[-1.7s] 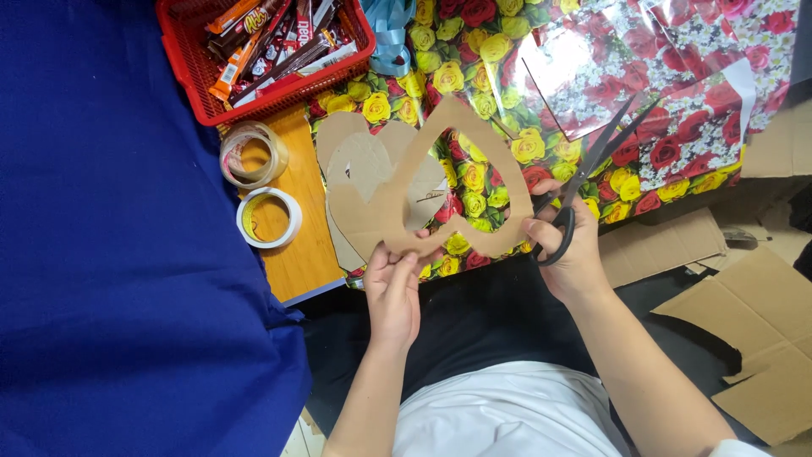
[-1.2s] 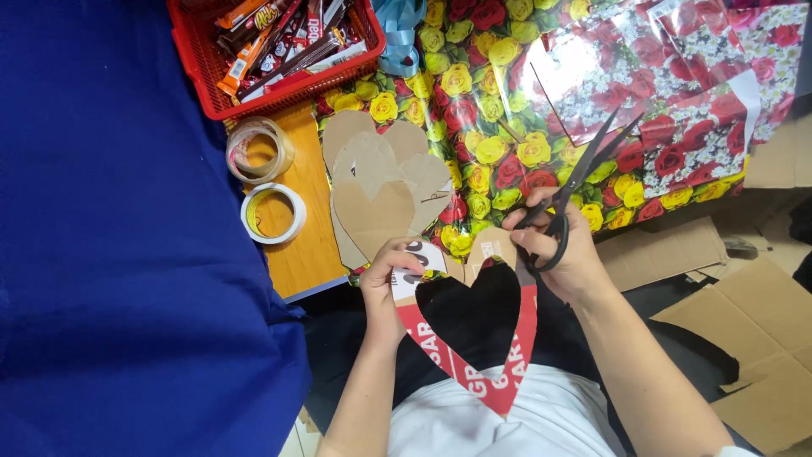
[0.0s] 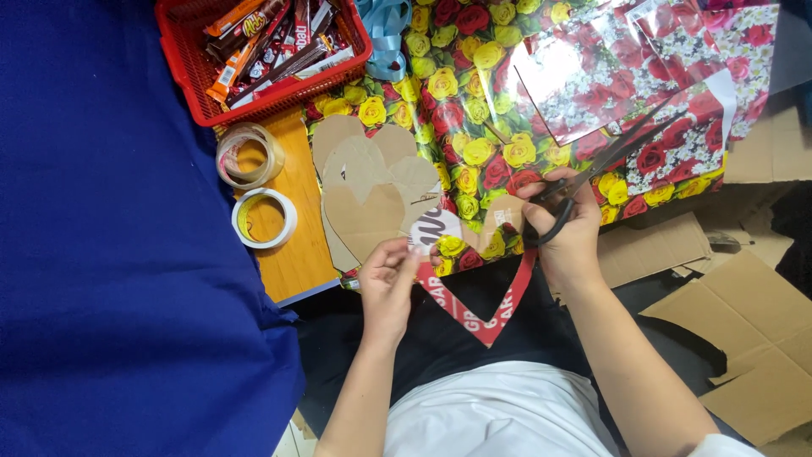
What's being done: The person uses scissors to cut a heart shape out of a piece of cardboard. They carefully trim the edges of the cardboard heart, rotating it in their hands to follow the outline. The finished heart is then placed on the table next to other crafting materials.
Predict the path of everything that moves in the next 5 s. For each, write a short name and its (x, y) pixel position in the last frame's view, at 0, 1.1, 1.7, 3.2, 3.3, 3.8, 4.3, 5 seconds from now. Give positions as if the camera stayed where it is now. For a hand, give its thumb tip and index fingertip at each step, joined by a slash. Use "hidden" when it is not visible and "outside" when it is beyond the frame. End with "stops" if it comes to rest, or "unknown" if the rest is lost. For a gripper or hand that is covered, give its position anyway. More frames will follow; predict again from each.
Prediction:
hollow cardboard heart with red print: (477, 267) (461, 275) (451, 290) (440, 294) (437, 290) (435, 300) (438, 304) (462, 287)
black-handled scissors: (584, 178) (532, 202) (523, 204) (512, 207) (512, 207) (506, 208) (505, 204) (513, 198)
left hand: (418, 251)/(418, 239) (434, 254)/(453, 255) (445, 260)/(453, 267) (438, 256)/(440, 273) (435, 254)/(442, 265) (433, 254)/(440, 252) (432, 251)/(440, 252) (453, 253)/(453, 253)
right hand: (521, 203)/(545, 178) (480, 233)/(496, 209) (475, 243)/(487, 215) (467, 243)/(479, 216) (467, 244)/(479, 217) (465, 249)/(477, 220) (466, 247)/(475, 219) (466, 230)/(479, 208)

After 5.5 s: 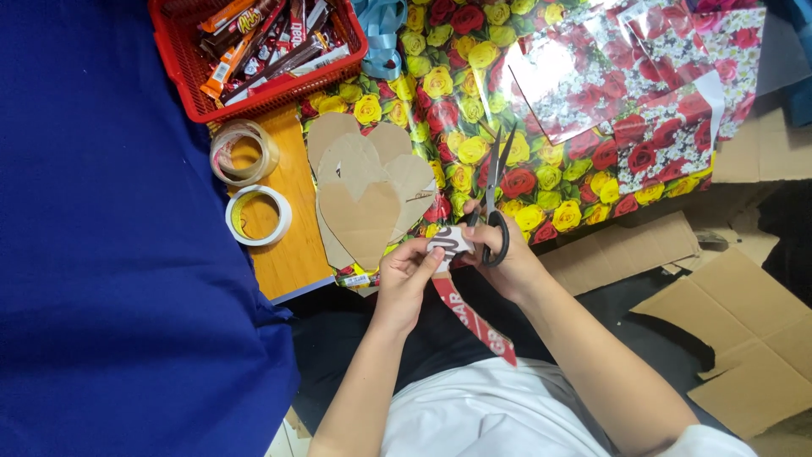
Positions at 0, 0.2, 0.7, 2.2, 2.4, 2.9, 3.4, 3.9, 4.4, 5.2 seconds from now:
hollow cardboard heart with red print: (450, 289) (456, 281) (431, 277) (439, 281) (435, 284) (436, 286) (438, 292) (448, 303) (458, 306) (466, 311)
black-handled scissors: (492, 201) (501, 193) (478, 233) (453, 298) (450, 301) (450, 301) (447, 305) (455, 312) stops
left hand: (445, 249)/(445, 247) (444, 250)/(445, 246) (401, 240)/(406, 236) (417, 254)/(425, 271) (412, 254)/(423, 273) (414, 258)/(417, 281) (410, 261)/(416, 284) (400, 268)/(403, 294) (411, 274)/(408, 301) (410, 273)/(413, 308)
right hand: (458, 229)/(460, 209) (462, 222)/(470, 202) (457, 268)/(447, 242) (453, 319)/(436, 293) (447, 321)/(429, 293) (448, 327)/(432, 298) (446, 334)/(431, 303) (456, 338)/(437, 314) (467, 341)/(444, 311) (460, 346)/(435, 310)

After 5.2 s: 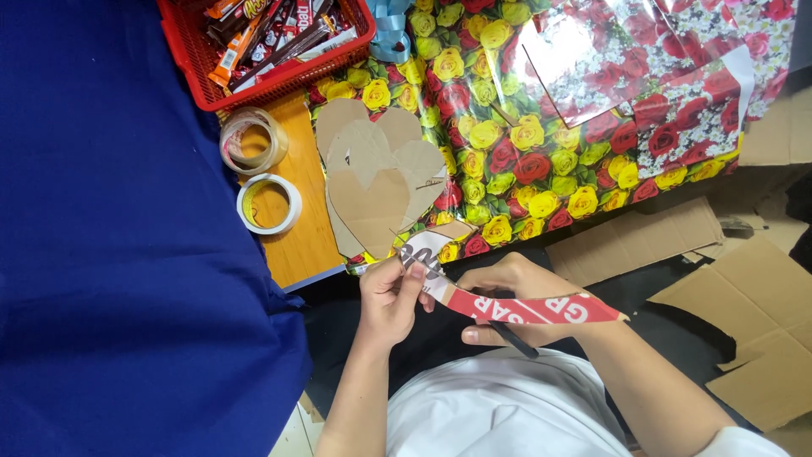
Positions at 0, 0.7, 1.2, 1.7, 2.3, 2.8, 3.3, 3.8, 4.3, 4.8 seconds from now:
hollow cardboard heart with red print: (477, 303) (482, 301) (490, 288) (493, 279) (489, 284) (494, 278) (494, 279) (488, 274) (488, 241) (439, 199)
black-handled scissors: (464, 300) (462, 296) (462, 286) (463, 283) (466, 285) (466, 286) (466, 284) (463, 280) (466, 267) (527, 135)
left hand: (420, 264)/(423, 299) (422, 264)/(432, 293) (426, 260)/(441, 288) (431, 260)/(435, 292) (432, 267)/(431, 291) (437, 269)/(438, 291) (437, 269)/(441, 289) (436, 269)/(442, 285) (434, 255)/(440, 275) (407, 235)/(413, 239)
right hand: (470, 338)/(445, 302) (466, 333)/(447, 296) (460, 323)/(452, 295) (463, 316)/(464, 295) (465, 322)/(460, 301) (466, 321)/(459, 294) (463, 320)/(467, 302) (462, 321)/(464, 303) (450, 298)/(456, 284) (514, 197)/(548, 155)

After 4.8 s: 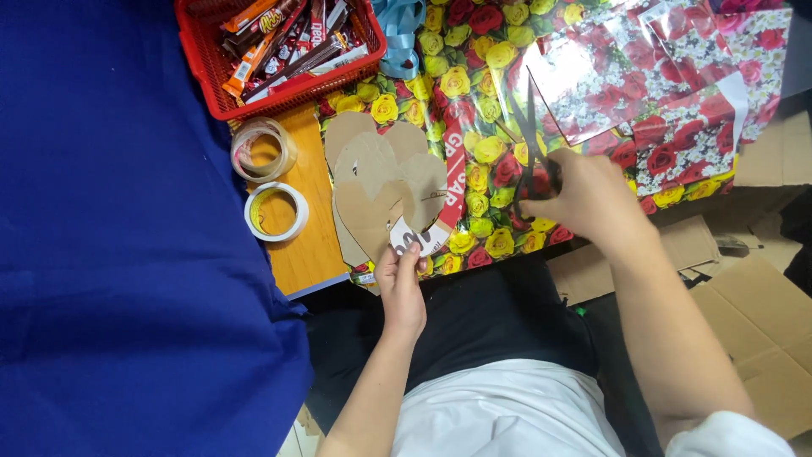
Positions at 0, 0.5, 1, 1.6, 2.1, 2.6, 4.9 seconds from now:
hollow cardboard heart with red print: (447, 209) (424, 237) (453, 266) (492, 255) (489, 265) (457, 243) (454, 159)
black-handled scissors: (532, 150) (514, 122) stops
left hand: (416, 243)/(421, 248) (430, 251)/(432, 255) (457, 274)/(440, 268) (473, 249)/(465, 251) (414, 221)/(426, 227) (404, 244)/(423, 229) unknown
right hand: (519, 209)/(552, 169) (442, 270)/(437, 236) (466, 303)/(457, 273) (511, 276)/(499, 250) (533, 199)/(524, 191) (521, 180)/(515, 168) (507, 123)/(500, 118)

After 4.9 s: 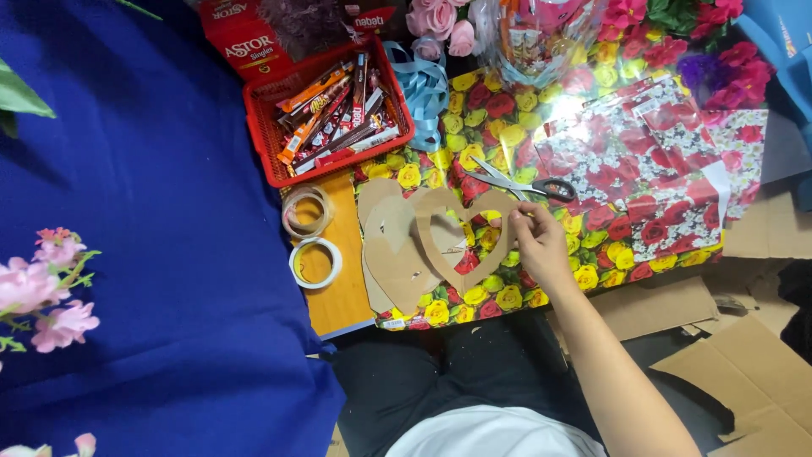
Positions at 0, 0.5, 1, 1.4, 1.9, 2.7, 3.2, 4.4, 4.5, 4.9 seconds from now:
hollow cardboard heart with red print: (464, 236) (477, 219) (468, 212) (470, 249) (439, 269) (458, 303) (458, 285) (458, 255) (458, 250) (517, 191)
right hand: (508, 212)/(503, 204) (535, 206)/(527, 197) (518, 218)/(511, 207) (516, 213)/(511, 214) (491, 255)/(490, 242) (485, 279)/(482, 289) (501, 263)/(500, 248) (474, 301)/(475, 281) (475, 297)/(478, 279) (520, 239)/(525, 240)

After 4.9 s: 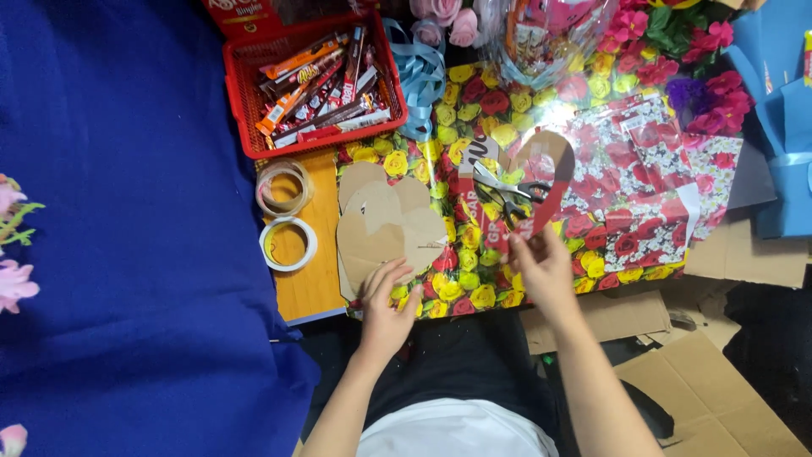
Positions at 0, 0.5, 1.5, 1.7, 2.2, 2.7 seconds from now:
hollow cardboard heart with red print: (513, 188) (501, 137) (487, 164) stops
black-handled scissors: (507, 190) (507, 190) (515, 204) (507, 220) (483, 249) (450, 217)
left hand: (419, 287)/(412, 270) (402, 277)/(395, 264) (448, 322)/(446, 317) (420, 297)/(410, 279) (469, 376)/(479, 330) (436, 337)/(432, 329)
right hand: (508, 236)/(513, 237) (512, 180)/(541, 163) (508, 237)/(538, 187) (528, 238)/(540, 219) (508, 294)/(488, 263) (457, 244)/(456, 229)

